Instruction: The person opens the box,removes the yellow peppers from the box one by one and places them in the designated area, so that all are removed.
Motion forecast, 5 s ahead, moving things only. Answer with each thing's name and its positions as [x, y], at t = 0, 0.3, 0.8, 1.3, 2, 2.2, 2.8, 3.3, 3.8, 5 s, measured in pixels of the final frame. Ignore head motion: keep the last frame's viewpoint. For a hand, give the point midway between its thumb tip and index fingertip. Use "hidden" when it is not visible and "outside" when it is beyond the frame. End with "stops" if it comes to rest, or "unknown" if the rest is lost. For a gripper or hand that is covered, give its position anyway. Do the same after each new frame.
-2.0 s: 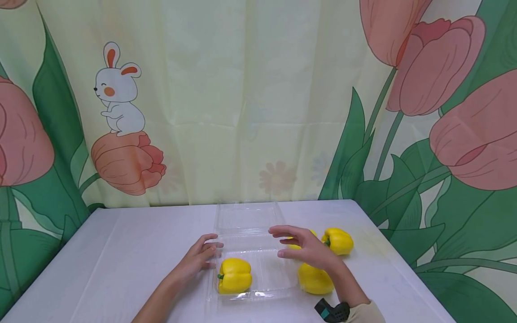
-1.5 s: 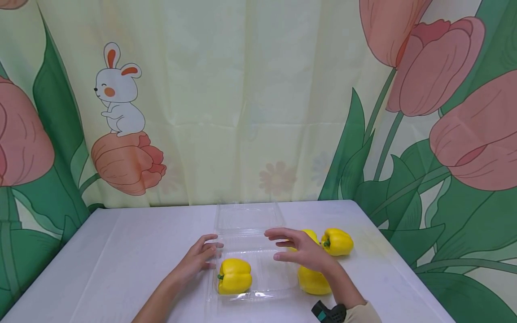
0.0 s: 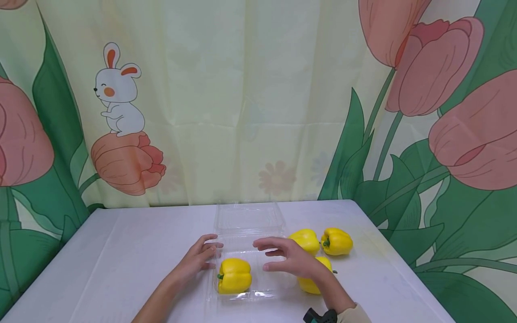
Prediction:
right hand: [261, 255] [257, 257] [254, 261] [251, 264] [246, 266] [245, 267] [242, 270] [241, 271] stops

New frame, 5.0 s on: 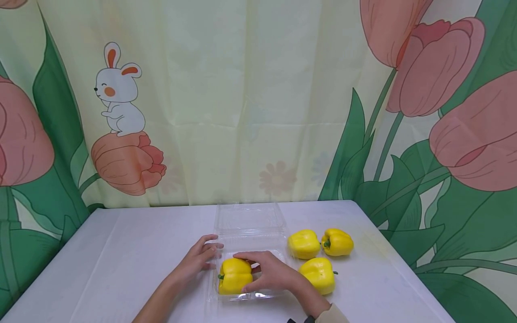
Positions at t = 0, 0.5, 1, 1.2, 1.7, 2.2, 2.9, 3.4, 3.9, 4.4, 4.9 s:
yellow bell pepper: [235, 275] [237, 274] [240, 270] [241, 269] [246, 266] [251, 263] [260, 259] [266, 256] [273, 253] [281, 251] [287, 251]
right hand: [239, 274] [240, 271] [244, 267] [245, 265] [250, 263] [256, 261] [265, 257] [271, 254] [279, 252] [287, 249] [294, 248]

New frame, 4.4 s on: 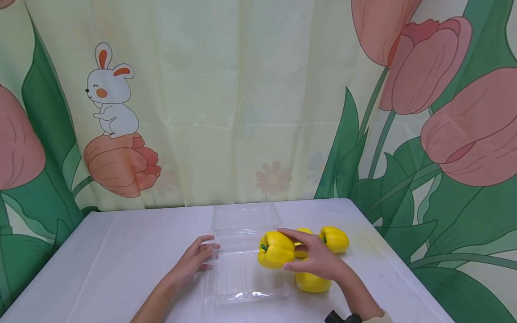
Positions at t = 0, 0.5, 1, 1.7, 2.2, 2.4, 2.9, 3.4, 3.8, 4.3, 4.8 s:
yellow bell pepper: [276, 249] [283, 249] [290, 248] [300, 247] [306, 245] [309, 244] [314, 243] [318, 243] [321, 244] [325, 244] [329, 244]
right hand: [283, 248] [289, 247] [297, 246] [306, 245] [312, 243] [315, 243] [320, 241] [324, 242] [327, 242] [332, 243] [336, 243]

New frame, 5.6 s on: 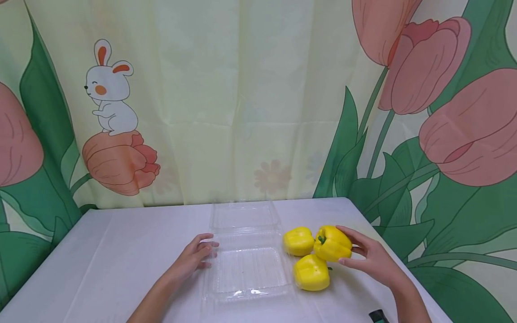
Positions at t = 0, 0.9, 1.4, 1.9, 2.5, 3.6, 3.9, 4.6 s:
yellow bell pepper: [333, 243] [341, 248] [345, 252] [345, 256] [347, 259] [344, 264] stops
right hand: [340, 244] [348, 247] [352, 251] [353, 255] [355, 258] [351, 263] [352, 261] [351, 253]

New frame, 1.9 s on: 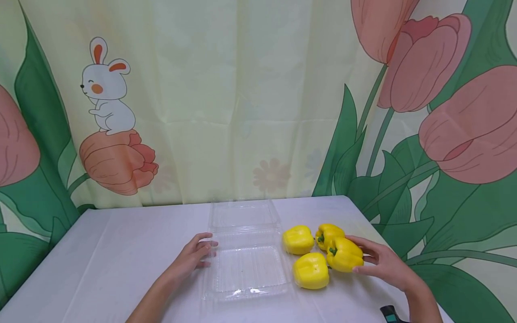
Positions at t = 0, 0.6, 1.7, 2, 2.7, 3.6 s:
right hand: [352, 253] [354, 256] [351, 261] [351, 259] [350, 252] [337, 235]

